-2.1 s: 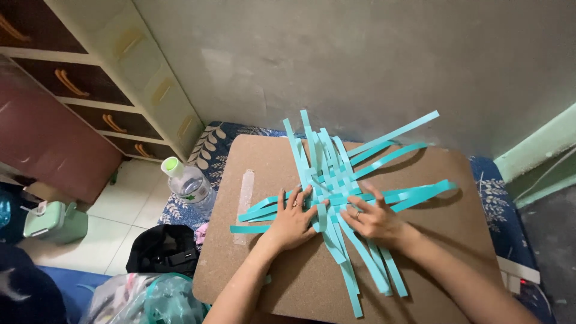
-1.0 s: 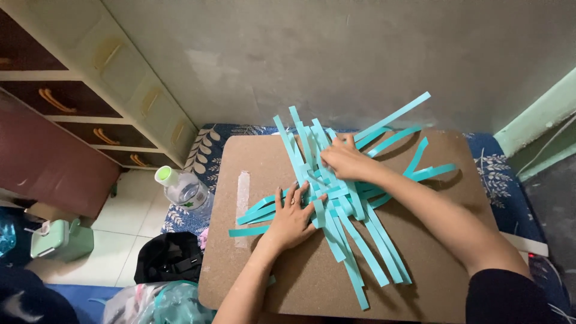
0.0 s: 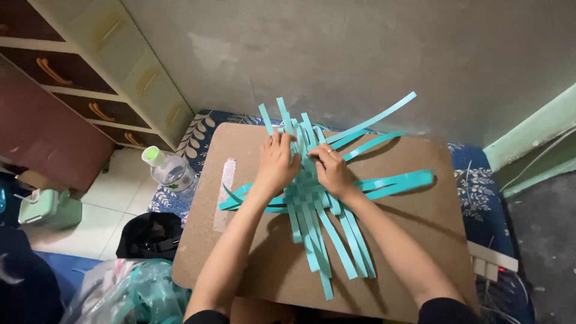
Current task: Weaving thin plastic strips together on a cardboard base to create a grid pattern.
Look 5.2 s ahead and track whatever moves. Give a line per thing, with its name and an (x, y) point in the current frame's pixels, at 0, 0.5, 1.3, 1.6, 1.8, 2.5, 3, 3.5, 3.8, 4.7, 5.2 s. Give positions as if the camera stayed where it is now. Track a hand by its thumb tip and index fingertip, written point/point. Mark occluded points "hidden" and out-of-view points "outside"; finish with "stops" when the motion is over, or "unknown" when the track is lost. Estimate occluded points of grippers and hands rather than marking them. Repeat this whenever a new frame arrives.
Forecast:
left hand: (296, 162)/(294, 144) (302, 162)/(303, 158) (315, 195)/(307, 174) (316, 195)/(307, 173) (316, 196)/(311, 169) (321, 193)/(316, 175) (323, 190)/(315, 172) (326, 204)/(326, 190) (329, 205)/(326, 192) (327, 204)/(309, 179) (306, 180)/(287, 159)
right hand: (315, 159)/(308, 156) (317, 156)/(309, 157) (313, 153)/(306, 151) (308, 149)/(303, 152) (311, 148)/(307, 151) (326, 208)/(322, 204) (328, 206)/(324, 204) (341, 165)/(328, 164) (331, 146)/(324, 140) (336, 161)/(328, 158) (339, 162)/(331, 163)

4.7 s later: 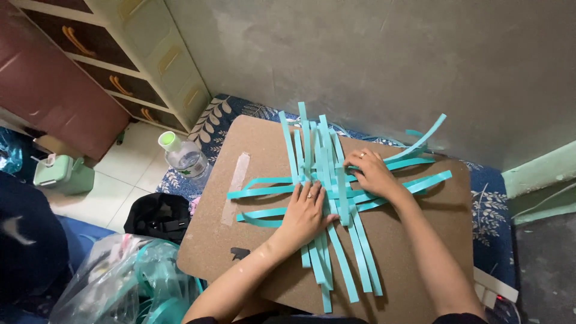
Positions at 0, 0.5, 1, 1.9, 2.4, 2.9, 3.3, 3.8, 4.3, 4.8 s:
left hand: (338, 217)/(323, 189) (321, 189)/(305, 166) (319, 189)/(308, 170) (320, 187)/(309, 170) (320, 184)/(311, 172) (318, 185)/(314, 173) (318, 187)/(313, 176) (317, 190)/(312, 177) (316, 191)/(311, 177) (320, 194)/(312, 179)
right hand: (353, 172)/(344, 167) (355, 174)/(347, 174) (351, 178)/(346, 173) (341, 185)/(339, 177) (341, 182)/(341, 174) (334, 183)/(337, 175) (333, 183)/(335, 177) (347, 204)/(332, 180) (345, 218)/(333, 195) (343, 219)/(336, 197)

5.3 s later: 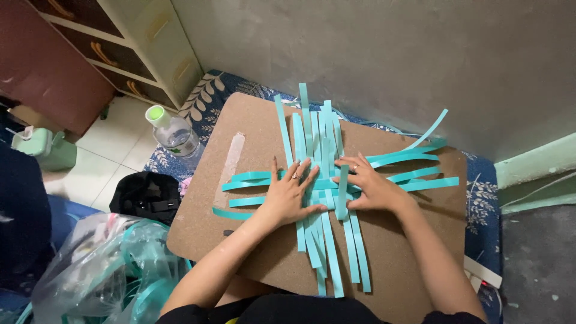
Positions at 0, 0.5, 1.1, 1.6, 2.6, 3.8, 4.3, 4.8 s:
woven turquoise plastic strips: (322, 184) (323, 184) (321, 183) (320, 183) (322, 182) (315, 198) stops
left hand: (327, 208)/(318, 168) (325, 199)/(319, 168) (323, 197)/(318, 168) (322, 199)/(316, 169) (312, 187)/(316, 173) (176, 273)/(178, 276) (194, 287)/(189, 295) (121, 303)/(104, 292)
right hand: (342, 205)/(332, 184) (344, 205)/(334, 182) (338, 201)/(329, 179) (331, 205)/(329, 178) (340, 198)/(329, 166) (363, 181)/(346, 162) unknown

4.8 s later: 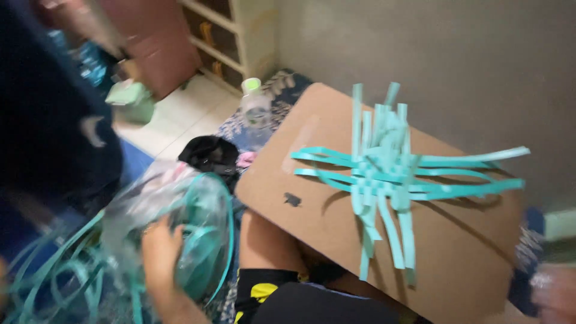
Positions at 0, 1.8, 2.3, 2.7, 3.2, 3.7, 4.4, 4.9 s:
woven turquoise plastic strips: (383, 177) (376, 172) (373, 171) (367, 173) (370, 175) (368, 176) (364, 178) (371, 176)
left hand: (182, 227)/(170, 214) (327, 171)/(343, 165) (340, 151)/(358, 122) (338, 154)/(342, 139) (328, 148)/(328, 142) (326, 136)/(328, 128) (305, 142)/(300, 130) (366, 155)/(370, 139)

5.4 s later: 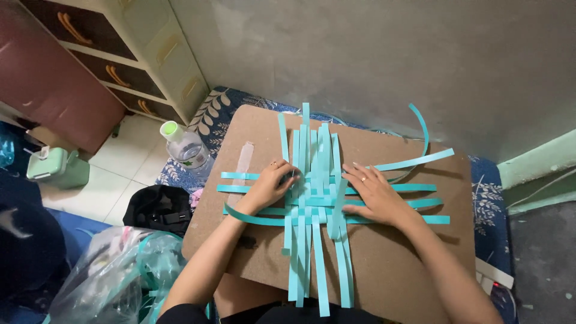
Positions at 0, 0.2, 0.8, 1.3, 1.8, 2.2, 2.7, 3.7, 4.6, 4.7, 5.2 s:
left hand: (296, 180)/(299, 174) (294, 180)/(299, 174) (289, 188)/(291, 177) (277, 195)/(273, 178) (264, 221)/(281, 186) (268, 211)/(278, 181) (278, 235)/(277, 183) (299, 216)/(291, 173) (304, 205)/(300, 178) (310, 208)/(301, 179) (314, 206)/(307, 179)
right hand: (340, 210)/(343, 178) (341, 232)/(340, 182) (338, 220)/(336, 189) (339, 219)/(336, 194) (339, 222)/(338, 197) (342, 226)/(341, 199) (339, 225)/(341, 201) (343, 222)/(341, 196) stops

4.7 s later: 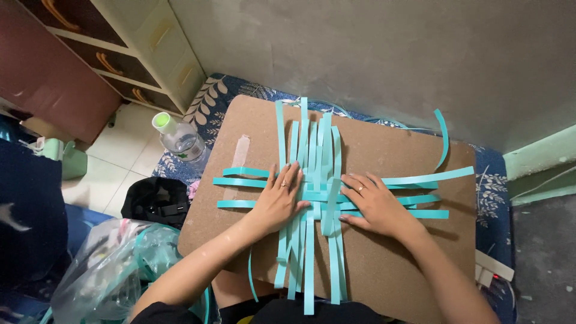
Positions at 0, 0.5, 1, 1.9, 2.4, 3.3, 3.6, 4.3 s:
left hand: (311, 203)/(302, 172) (315, 201)/(308, 173) (314, 199)/(309, 175) (313, 197)/(309, 177) (314, 199)/(310, 178) (311, 204)/(306, 176) (318, 206)/(309, 182) (320, 215)/(317, 177)
right hand: (341, 217)/(342, 191) (342, 215)/(342, 189) (341, 214)/(342, 188) (338, 216)/(341, 191) (334, 217)/(334, 188) (327, 228)/(328, 182) (330, 227)/(331, 183) (328, 244)/(328, 195)

